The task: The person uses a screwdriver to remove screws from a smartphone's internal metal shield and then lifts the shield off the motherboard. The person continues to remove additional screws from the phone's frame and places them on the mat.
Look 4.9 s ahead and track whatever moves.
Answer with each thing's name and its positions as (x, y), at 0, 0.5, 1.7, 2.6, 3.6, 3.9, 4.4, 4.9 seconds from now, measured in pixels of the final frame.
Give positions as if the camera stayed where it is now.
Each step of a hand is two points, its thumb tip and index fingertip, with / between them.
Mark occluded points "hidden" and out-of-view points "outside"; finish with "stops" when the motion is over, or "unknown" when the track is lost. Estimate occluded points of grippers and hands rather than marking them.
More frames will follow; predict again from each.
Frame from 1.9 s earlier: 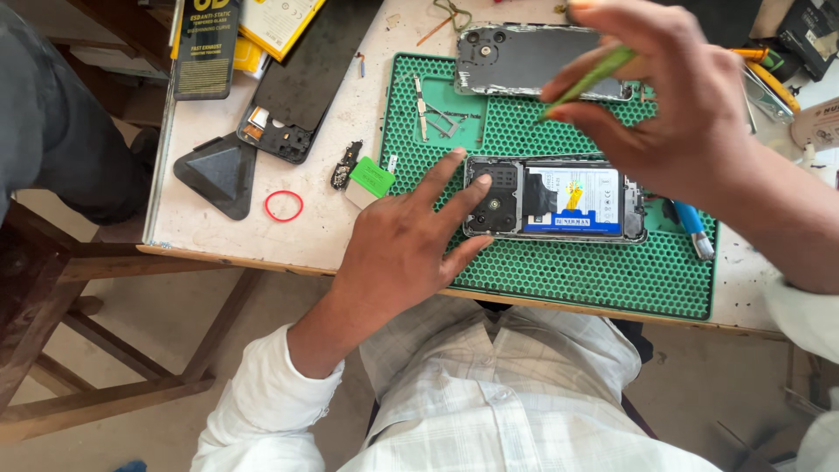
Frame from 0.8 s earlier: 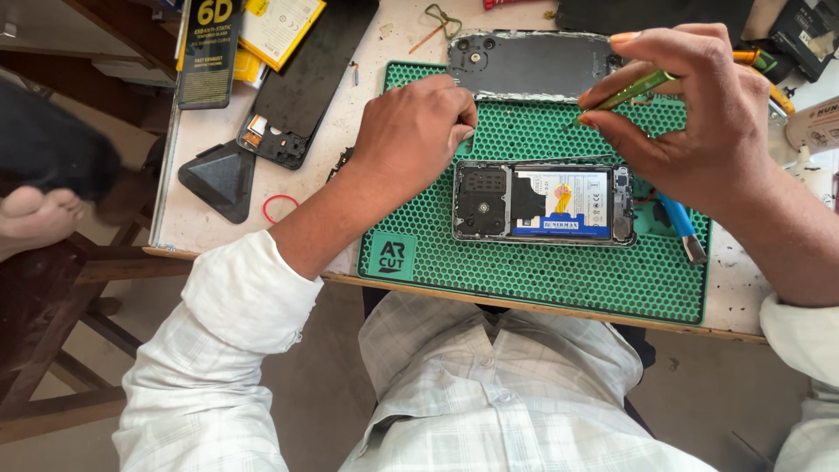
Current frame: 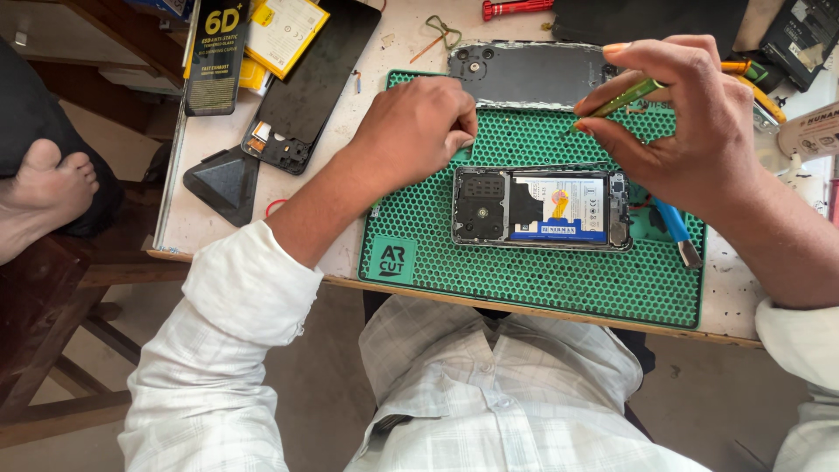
green precision screwdriver: (625, 97) (628, 98) (632, 94) (620, 116) (591, 143) (582, 147) (514, 200) (488, 217)
left hand: (465, 137)/(460, 135) (464, 138)/(458, 137) (473, 136)/(468, 144) (512, 176)/(492, 176) (523, 187)/(508, 180) (522, 191)/(507, 185) (476, 222)/(460, 216) (462, 237)/(444, 219)
right hand: (577, 122)/(614, 55) (582, 125)/(616, 57) (599, 123)/(627, 49) (596, 143)/(635, 47) (576, 166)/(610, 82) (574, 170)/(593, 90) (496, 218)/(506, 153) (482, 223)/(472, 176)

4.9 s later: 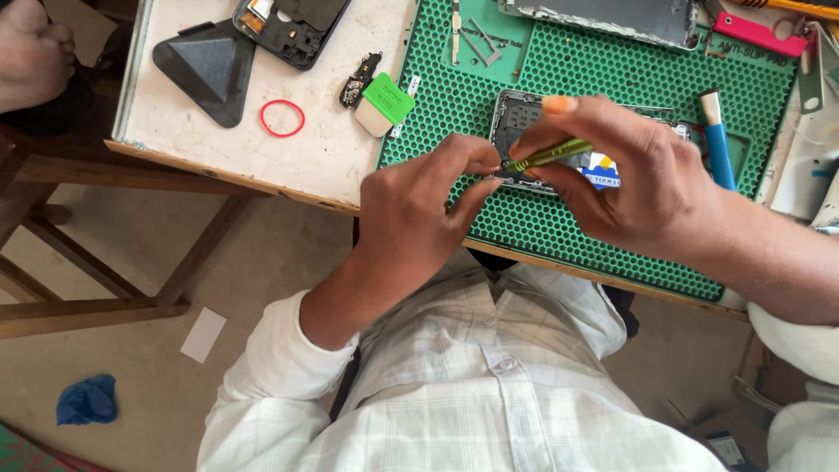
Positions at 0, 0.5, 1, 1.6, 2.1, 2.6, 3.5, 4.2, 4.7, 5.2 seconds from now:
green precision screwdriver: (548, 155) (537, 163) (526, 155) (512, 158) (512, 149) (582, 113) (715, 44) (719, 56) (726, 60) (720, 65)
left hand: (496, 177)/(485, 152) (454, 196)/(476, 152) (475, 187)/(476, 168) (503, 223)/(494, 180) (499, 217)/(493, 182) (475, 195)/(467, 160) (463, 41)/(466, 7) (483, 45)/(492, 21) (495, 27)/(484, 29) (466, 2)/outside
right hand: (529, 163)/(553, 98) (525, 174)/(539, 121) (515, 173)/(519, 112) (494, 180)/(488, 123) (484, 167)/(472, 118) (490, 178)/(489, 141) (649, 75)/outside (660, 80)/outside (654, 84)/outside (650, 93)/(731, 8)

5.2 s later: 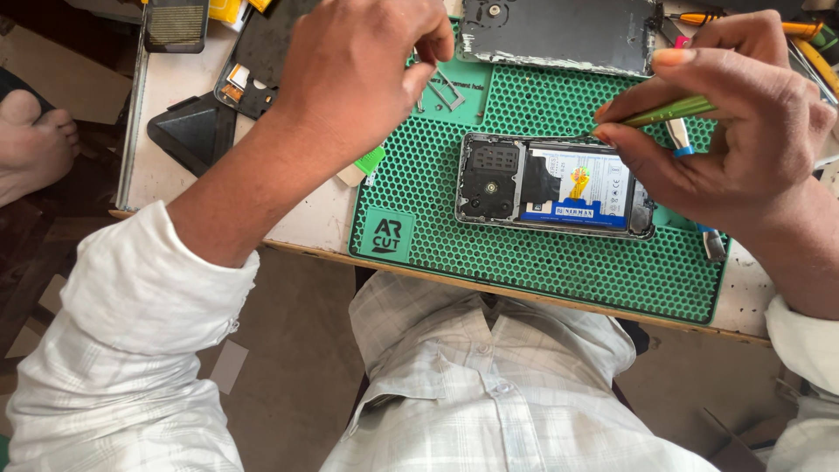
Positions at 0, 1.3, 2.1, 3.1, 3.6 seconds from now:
green precision screwdriver: (666, 113) (671, 112) (623, 239) (650, 188) (679, 161)
right hand: (608, 137)/(662, 65) (618, 133)/(631, 93) (571, 234)/(569, 202) (584, 154)/(595, 137) (609, 126)/(599, 112)

